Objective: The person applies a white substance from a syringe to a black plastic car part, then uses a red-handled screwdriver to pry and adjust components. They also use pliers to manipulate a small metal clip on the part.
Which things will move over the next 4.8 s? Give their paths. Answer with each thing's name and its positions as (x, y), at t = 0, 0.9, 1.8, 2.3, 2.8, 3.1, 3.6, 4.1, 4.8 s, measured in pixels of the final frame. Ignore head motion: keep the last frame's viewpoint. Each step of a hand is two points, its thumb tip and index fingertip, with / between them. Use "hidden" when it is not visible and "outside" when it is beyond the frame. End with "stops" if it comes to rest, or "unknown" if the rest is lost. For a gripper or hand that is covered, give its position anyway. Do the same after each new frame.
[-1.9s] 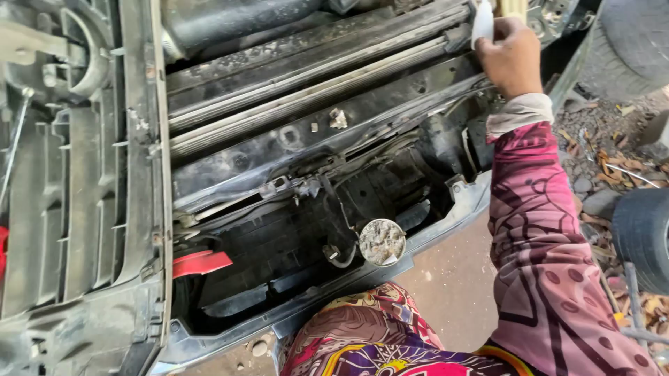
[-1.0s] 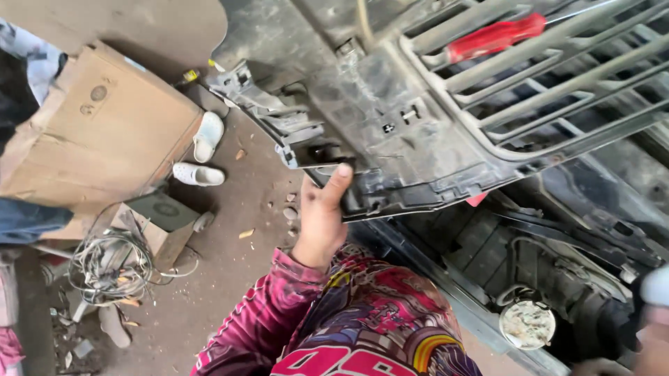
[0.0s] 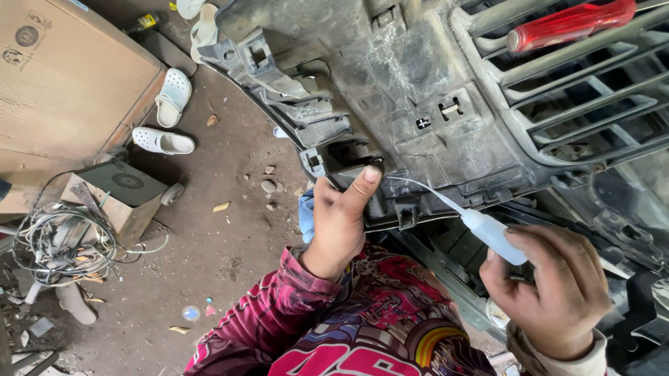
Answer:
small white glue bottle with long nozzle: (493, 236) (506, 235) outside outside (640, 240) stops
black plastic car grille panel: (491, 89) (503, 90) (527, 93) (516, 95) (479, 83) (484, 93) (483, 95) (439, 91) (480, 120)
left hand: (373, 172)/(376, 164) (381, 171)/(382, 155) (395, 175)/(389, 141) (390, 178)/(386, 147) (370, 179)/(373, 143) (384, 178)/(384, 142) (387, 175)/(383, 141) (345, 177)/(341, 164) (364, 198)/(361, 178)
right hand: (498, 245)/(516, 229) (506, 245)/(527, 227) outside outside outside (574, 327)/(581, 324) (552, 317)/(562, 311) (581, 350)/(577, 353) (414, 214)/(416, 205)

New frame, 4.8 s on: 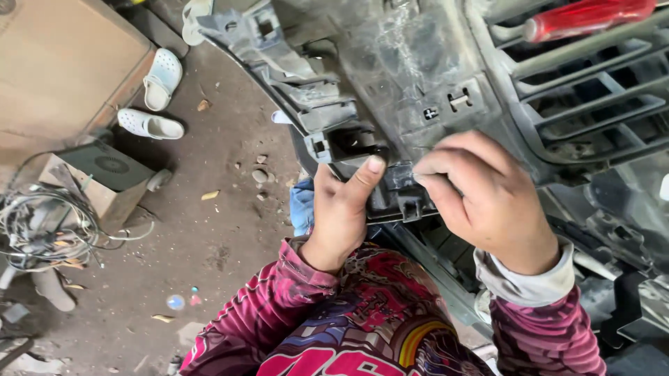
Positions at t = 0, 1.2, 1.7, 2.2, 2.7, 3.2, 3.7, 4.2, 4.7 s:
black plastic car grille panel: (497, 73) (497, 82) (495, 86) (496, 88) (528, 88) (492, 49) (544, 55) (529, 68) (520, 98)
left hand: (375, 161)/(369, 141) (385, 163)/(377, 144) (383, 164)/(375, 144) (385, 167)/(374, 143) (390, 167)/(383, 152) (372, 164)/(367, 125) (424, 165)/(416, 121) (390, 155)/(376, 133) (380, 176)/(370, 151)
right hand: (428, 173)/(431, 164) (404, 173)/(413, 163) (433, 187)/(404, 173) (440, 198)/(404, 187) (489, 221)/(500, 216) (635, 343)/(638, 335) (572, 296)/(581, 294) (609, 346)/(598, 351) (439, 202)/(445, 194)

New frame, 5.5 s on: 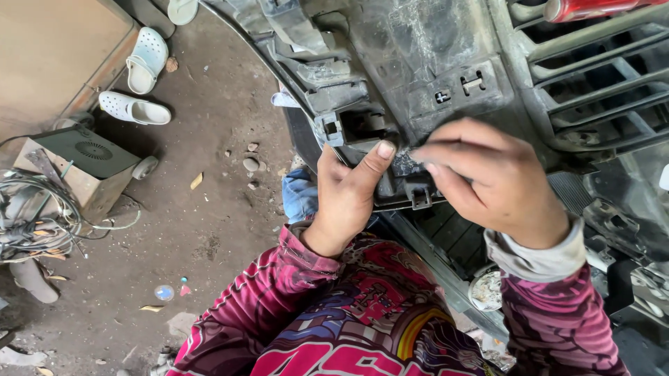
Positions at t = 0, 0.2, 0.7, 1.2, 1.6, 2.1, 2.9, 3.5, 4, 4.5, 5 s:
small white glue bottle with long nozzle: (665, 178) (665, 178) (665, 178) (665, 178) outside (606, 213) (510, 202) (509, 200) (514, 200) outside outside
black plastic car grille panel: (512, 65) (510, 67) (525, 72) (536, 52) (512, 56) (507, 68) (494, 74) (497, 78) (504, 80) (530, 67) (539, 78)
left hand: (387, 146)/(382, 126) (386, 147)/(380, 126) (396, 151)/(392, 131) (379, 156)/(367, 132) (372, 158)/(360, 120) (369, 160)/(356, 135) (373, 166)/(366, 144) (376, 166)/(371, 145) (381, 166)/(374, 143) (378, 164)/(360, 149) (406, 178)/(391, 132)
right hand: (427, 164)/(422, 151) (436, 175)/(405, 165) (448, 178)/(409, 165) (625, 237)/(650, 244) outside (596, 210)/(630, 200) (525, 200)/(523, 192) (526, 196)/(521, 192) (529, 201)/(527, 192) (649, 240)/outside outside

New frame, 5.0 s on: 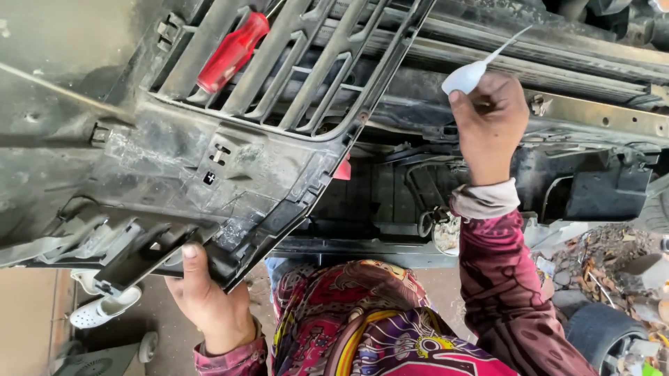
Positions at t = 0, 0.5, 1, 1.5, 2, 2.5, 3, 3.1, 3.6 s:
small white glue bottle with long nozzle: (465, 78) (470, 85) (436, 105) (436, 105) (436, 105) (436, 105) (436, 105) hidden hidden
black plastic car grille panel: (232, 120) (236, 117) (222, 127) (192, 155) (239, 152) (209, 182) (180, 187) (180, 190) (228, 148)
red-handled screwdriver: (233, 52) (233, 52) (233, 52) (233, 52) (233, 52) (233, 52) (233, 52) (233, 52) (260, 89)
left hand: (191, 249)/(167, 223) (189, 245)/(170, 222) (191, 253)/(179, 237) (192, 263)/(186, 239) (188, 251)/(179, 246) (132, 250)/(127, 230) (122, 259)/(87, 228) (124, 257)/(90, 226) (107, 258)/(76, 230)
right hand: (456, 93)/(474, 87) (456, 105)/(481, 83) (288, 283)/(265, 229) (224, 316)/(178, 255) (233, 308)/(193, 244) (233, 285)/(212, 252) (245, 282)/(229, 242) (230, 280)/(198, 243) (247, 107)/(231, 74)

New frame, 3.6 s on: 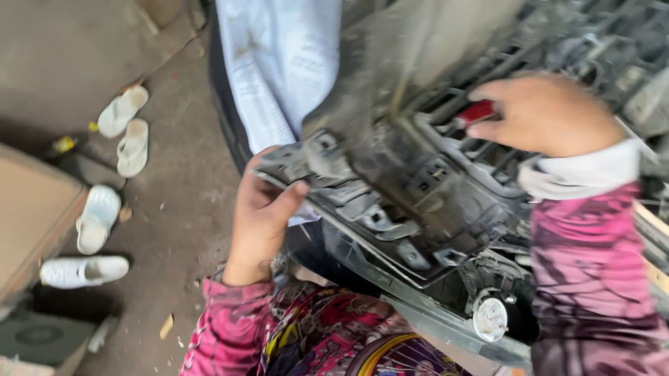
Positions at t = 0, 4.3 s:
black plastic car grille panel: (460, 151) (508, 142)
red-handled screwdriver: (477, 113) outside
right hand: (473, 124)/(471, 92) (592, 344)/(583, 302)

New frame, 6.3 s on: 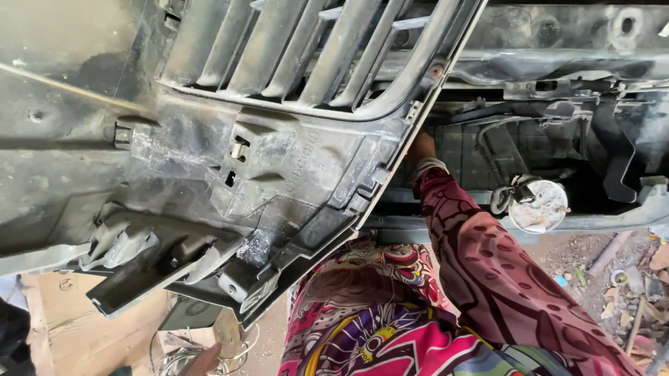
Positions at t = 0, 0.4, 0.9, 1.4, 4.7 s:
black plastic car grille panel: (256, 107) (256, 107) (346, 170) (350, 206) (451, 145)
right hand: (404, 136)/(404, 133) (428, 188)/(429, 177) outside/(344, 320) outside outside

